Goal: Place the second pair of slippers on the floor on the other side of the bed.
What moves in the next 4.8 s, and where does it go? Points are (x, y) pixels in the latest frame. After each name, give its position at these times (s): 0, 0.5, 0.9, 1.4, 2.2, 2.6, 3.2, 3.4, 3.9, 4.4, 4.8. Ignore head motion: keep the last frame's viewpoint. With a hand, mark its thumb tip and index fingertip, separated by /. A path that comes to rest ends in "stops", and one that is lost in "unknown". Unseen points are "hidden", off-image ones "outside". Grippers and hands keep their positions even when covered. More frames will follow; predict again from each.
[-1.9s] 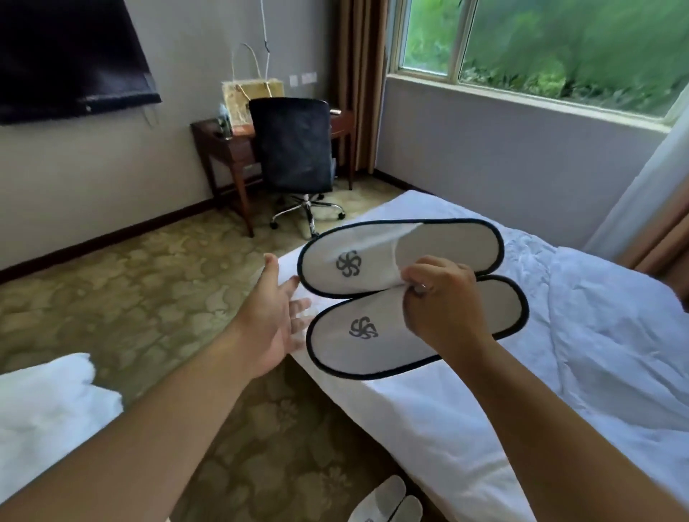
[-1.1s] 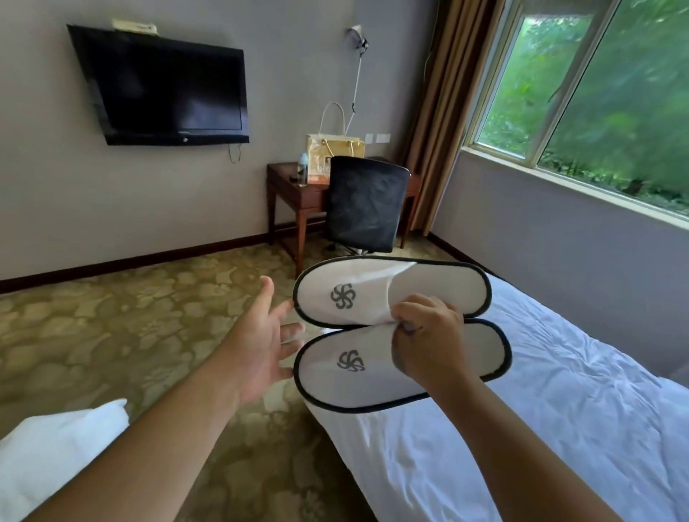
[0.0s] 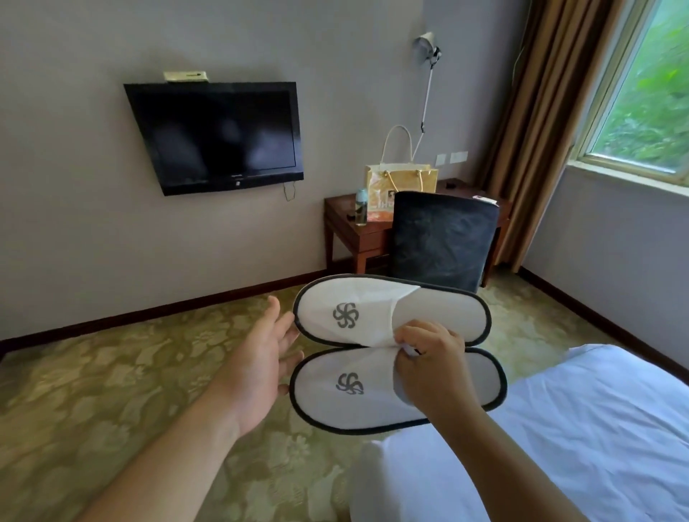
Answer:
white slipper with dark trim: (392, 311) (397, 246) (422, 214) (488, 193) (587, 200) (617, 190) (664, 175) (673, 177) outside outside outside
white slipper with dark trim: (393, 389) (396, 307) (417, 268) (475, 239) (557, 234) (587, 222) (643, 207) (652, 205) outside outside outside
left hand: (275, 296)/(297, 306) (314, 223)/(333, 241) (351, 186)/(366, 206) (431, 167)/(439, 186) (542, 171)/(552, 194) (573, 161)/(583, 186) (615, 148)/(619, 170) (623, 158)/(628, 177) outside outside outside
right hand: (403, 349)/(390, 346) (407, 272)/(394, 268) (429, 241)/(416, 233) (491, 214)/(479, 208) (577, 217)/(568, 213) (610, 208)/(600, 202) (664, 188)/(656, 187) (672, 190)/(666, 188) outside outside outside

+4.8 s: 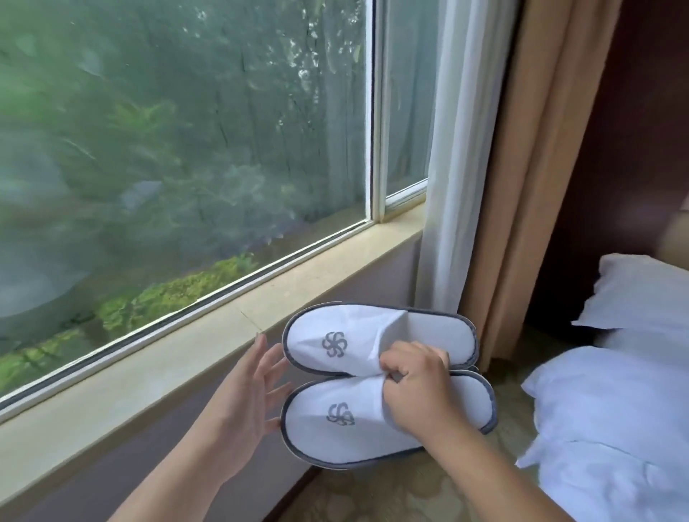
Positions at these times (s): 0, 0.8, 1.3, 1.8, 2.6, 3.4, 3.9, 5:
white slipper with dark trim: (380, 339) (517, 320) (552, 342) (502, 402) (470, 478) (470, 510) (470, 506) (486, 498)
white slipper with dark trim: (384, 417) (491, 367) (536, 378) (486, 429) (457, 501) outside stops
left hand: (266, 331)/(288, 339) (432, 267)/(446, 289) (495, 295)/(489, 312) (462, 355)/(455, 369) (447, 441)/(441, 454) (453, 466)/(444, 477) (461, 464)/(447, 474) (468, 447)/(459, 457)
right hand: (403, 377)/(395, 379) (515, 350)/(503, 344) (554, 361)/(543, 356) (504, 416)/(501, 407) (469, 489)/(465, 482) (481, 521)/(478, 520) (511, 503)/outside (534, 496)/outside

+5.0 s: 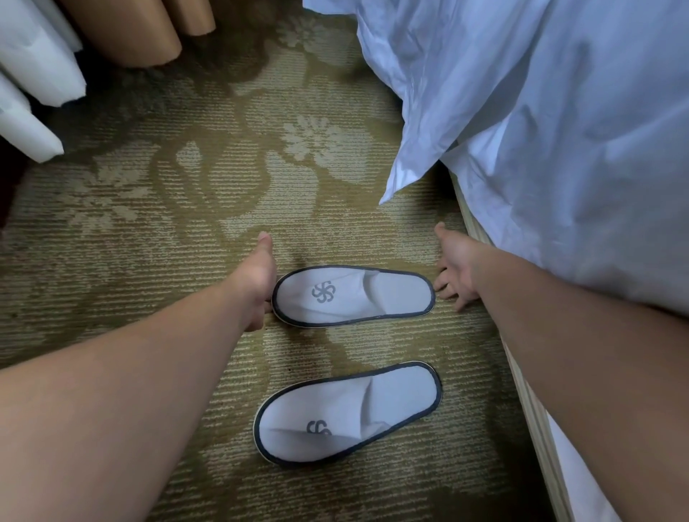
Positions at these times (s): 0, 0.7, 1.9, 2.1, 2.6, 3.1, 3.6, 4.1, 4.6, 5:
white slipper with dark trim: (347, 412) (347, 412) (347, 412) (347, 412) (346, 416) (365, 369) (356, 362) (356, 357) (357, 354) (362, 352)
left hand: (268, 230)/(265, 267) (280, 222)/(276, 257) (254, 229)/(253, 264) (256, 246)/(247, 280) (283, 338)/(246, 379) (293, 291)/(282, 319) (281, 293)/(275, 331) (277, 284)/(285, 331) (279, 287)/(284, 326) (281, 290)/(283, 323)
right hand: (434, 222)/(440, 268) (442, 215)/(449, 257) (443, 231)/(445, 273) (446, 243)/(446, 288) (436, 317)/(442, 359) (453, 315)/(462, 346) (454, 293)/(454, 326) (455, 287)/(455, 318) (454, 281)/(450, 311) (454, 278)/(444, 309)

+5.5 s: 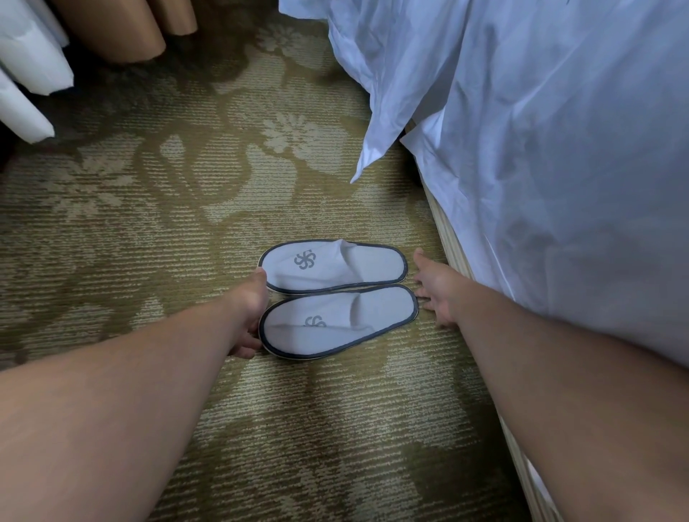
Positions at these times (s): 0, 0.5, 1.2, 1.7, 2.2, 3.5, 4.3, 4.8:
left hand: (261, 264)/(264, 301) (261, 254)/(255, 297) (264, 250)/(266, 292) (268, 245)/(267, 291) (271, 245)/(271, 295) (244, 216)/(240, 255) (252, 216)/(247, 253) (261, 225)/(245, 266)
right hand: (414, 247)/(413, 276) (406, 245)/(417, 278) (403, 244)/(418, 277) (403, 245)/(418, 279) (402, 243)/(414, 272) (402, 230)/(413, 262) (394, 214)/(408, 243) (396, 225)/(415, 253)

